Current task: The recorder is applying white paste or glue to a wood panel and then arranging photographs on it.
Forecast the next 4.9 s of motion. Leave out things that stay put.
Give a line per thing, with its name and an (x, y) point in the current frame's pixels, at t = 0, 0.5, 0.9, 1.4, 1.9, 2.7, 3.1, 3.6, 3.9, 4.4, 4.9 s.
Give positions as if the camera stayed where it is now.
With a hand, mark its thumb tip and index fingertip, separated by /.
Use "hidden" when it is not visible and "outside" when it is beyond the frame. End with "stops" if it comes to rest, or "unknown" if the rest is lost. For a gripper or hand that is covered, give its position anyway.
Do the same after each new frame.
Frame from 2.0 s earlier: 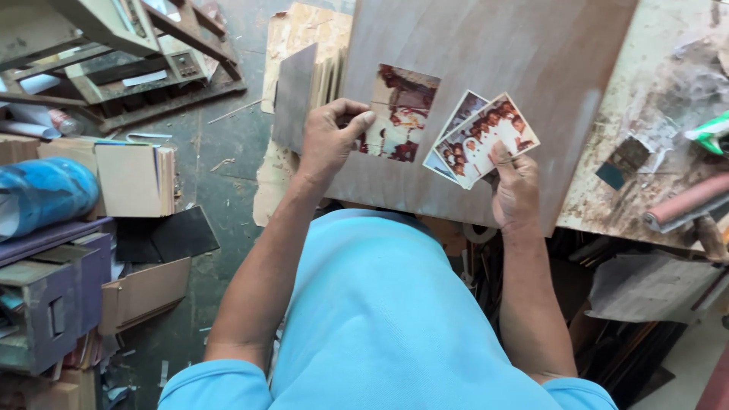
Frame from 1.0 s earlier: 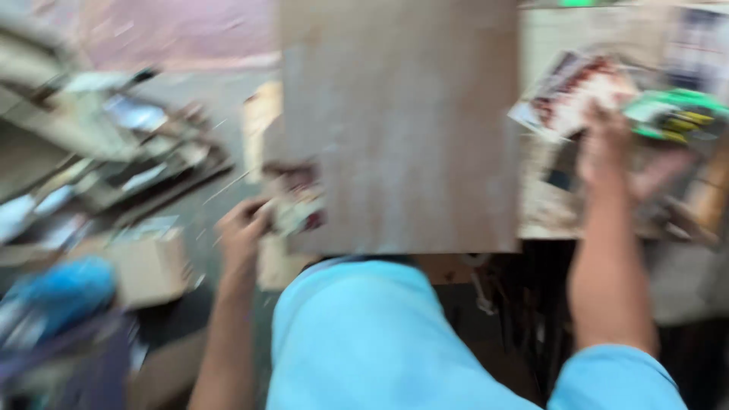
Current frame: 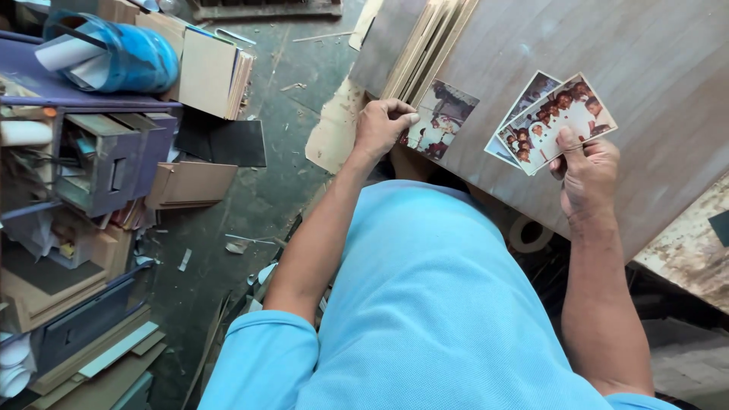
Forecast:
worn borderless maroon and cream photograph: (440, 120) (441, 124) (433, 119) (424, 114) (424, 114) (424, 114) (424, 114) (424, 114) (474, 154) (503, 161) (488, 146)
photograph of a group dressed in white: (557, 124) (547, 141) (544, 99) (521, 44) outside outside (548, 82) stops
blue-gray photograph with white border: (525, 110) (518, 128) (510, 92) (461, 72) (438, 39) outside outside hidden hidden hidden hidden
left hand: (415, 117)/(412, 112) (419, 119)/(417, 114) (420, 105)/(415, 93) (440, 92)/(444, 82) (411, 59)/(412, 45) (394, 18)/(397, 2) (456, 9)/outside (427, 147)/(428, 129) (441, 158)/(448, 143) (440, 149)/(448, 137) (450, 158)/(458, 135)
right hand: (564, 129)/(561, 135) (554, 147)/(551, 156) (551, 106)/(545, 115) (538, 52)/(533, 63) outside outside (510, 11)/(511, 17) (559, 96)/(571, 90) (499, 141)/(524, 133) (537, 157)/(540, 159) (520, 140)/(525, 143)

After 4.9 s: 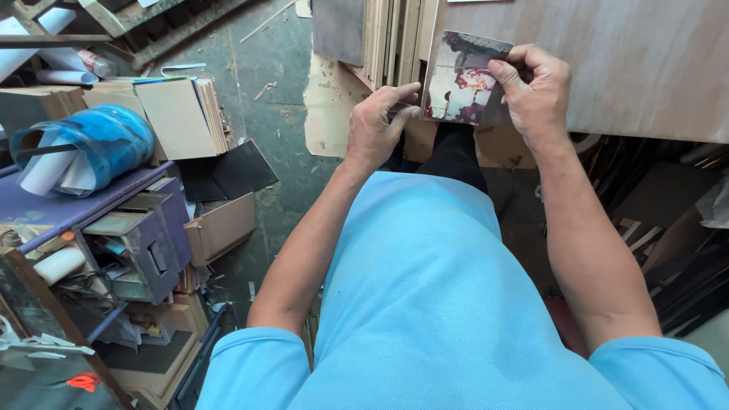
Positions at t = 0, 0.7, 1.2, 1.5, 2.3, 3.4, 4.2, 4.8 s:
left hand: (416, 110)/(416, 82) (426, 121)/(427, 76) (431, 120)/(428, 70) (428, 110)/(427, 70) (433, 110)/(439, 52) (429, 112)/(451, 40) (429, 111)/(450, 38) (430, 108)/(452, 33)
right hand: (489, 63)/(497, 64) (484, 58)/(490, 60) (485, 59)/(491, 57) (484, 61)/(492, 59) (482, 59)/(493, 61) (477, 67)/(501, 39) (478, 65)/(500, 36) (452, 113)/(493, 83)

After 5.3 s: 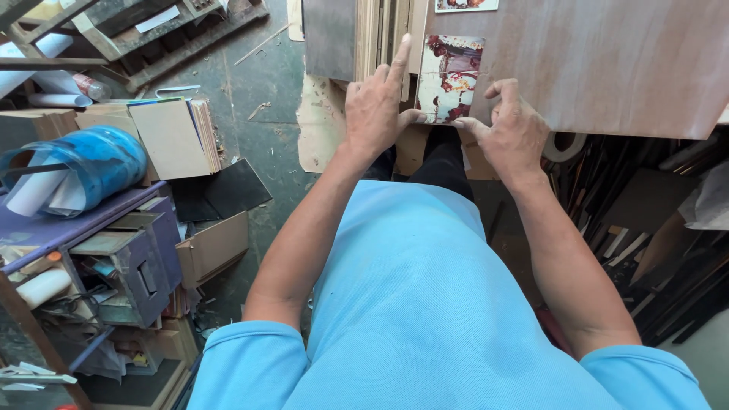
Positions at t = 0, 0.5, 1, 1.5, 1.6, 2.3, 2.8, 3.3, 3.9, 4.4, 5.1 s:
photograph of a group dressed in white: (466, 5) (466, 5) (466, 5) (466, 5) (466, 5) outside outside outside outside stops
left hand: (421, 121)/(404, 37) (420, 125)/(401, 53) (417, 142)/(403, 70) (397, 89)/(376, 55) (404, 71)/(390, 41) (436, 44)/(429, 20) (440, 38)/(435, 8) (440, 38)/(435, 12) (449, 37)/(444, 26) stops
right hand: (456, 124)/(494, 96) (461, 97)/(503, 79) (462, 73)/(505, 56) (425, 70)/(455, 52) (466, 47)/(486, 41) (493, 12)/(498, 12) outside (498, 10)/(507, 6) (502, 30)/(507, 24) (498, 35)/(505, 33) (497, 36)/(505, 35)

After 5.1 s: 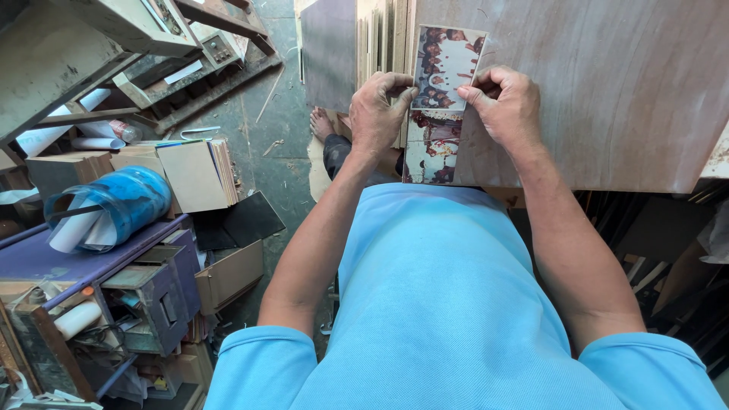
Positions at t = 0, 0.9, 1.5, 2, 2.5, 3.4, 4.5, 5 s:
left hand: (415, 92)/(411, 84) (415, 96)/(409, 82) (419, 107)/(408, 72) (418, 106)/(395, 67) (438, 108)/(377, 50) (453, 107)/(386, 44) (432, 77)/(430, 37) (445, 71)/(444, 31)
right hand: (462, 91)/(470, 90) (459, 90)/(468, 91) (456, 88)/(467, 89) (455, 91)/(468, 89) (454, 91)/(467, 87) (454, 91)/(468, 86) (449, 99)/(468, 94) (458, 83)/(473, 79)

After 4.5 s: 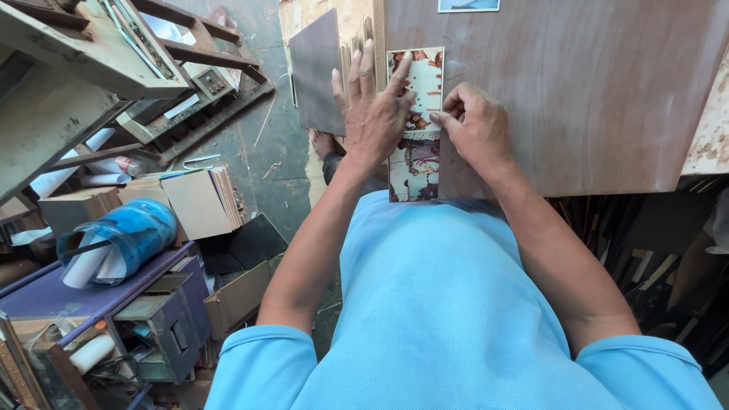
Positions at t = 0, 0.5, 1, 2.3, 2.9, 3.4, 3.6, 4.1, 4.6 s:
blue-gray photograph with white border: (468, 5) (468, 5) outside (418, 6) (419, 5) outside stops
left hand: (414, 94)/(410, 57) (426, 88)/(422, 51) (431, 30)/(412, 12) (385, 42)/(383, 41) (387, 42)/(382, 42) (387, 41)/(383, 41) (386, 42)/(383, 39) (387, 44)/(382, 37) (389, 43)/(376, 23)
right hand: (432, 115)/(450, 109) (439, 98)/(454, 94) (460, 21)/(471, 8) (440, 46)/(445, 47) (441, 46)/(448, 47) (440, 42)/(447, 44) (440, 40)/(447, 42) (439, 38)/(447, 40) (438, 34)/(446, 34)

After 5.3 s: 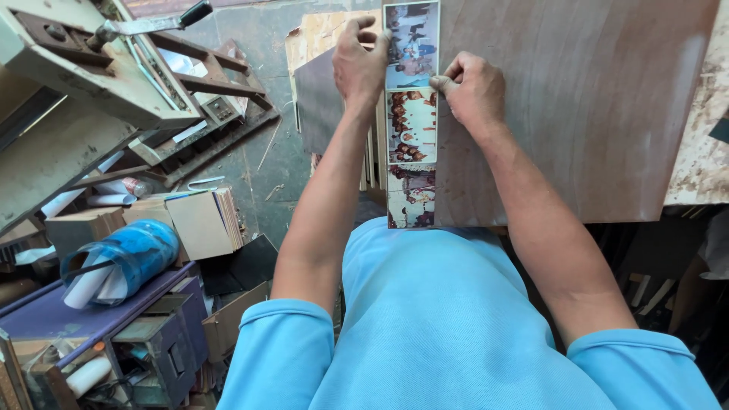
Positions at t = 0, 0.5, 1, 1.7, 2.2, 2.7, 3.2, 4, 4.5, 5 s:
blue-gray photograph with white border: (411, 46) (460, 43) stops
left hand: (385, 36)/(369, 23) (413, 9)/outside (365, 39)/(328, 20) (347, 224)/(346, 211) outside outside outside outside stops
right hand: (433, 80)/(448, 79) (419, 79)/(443, 79) outside/(485, 4) outside outside outside stops

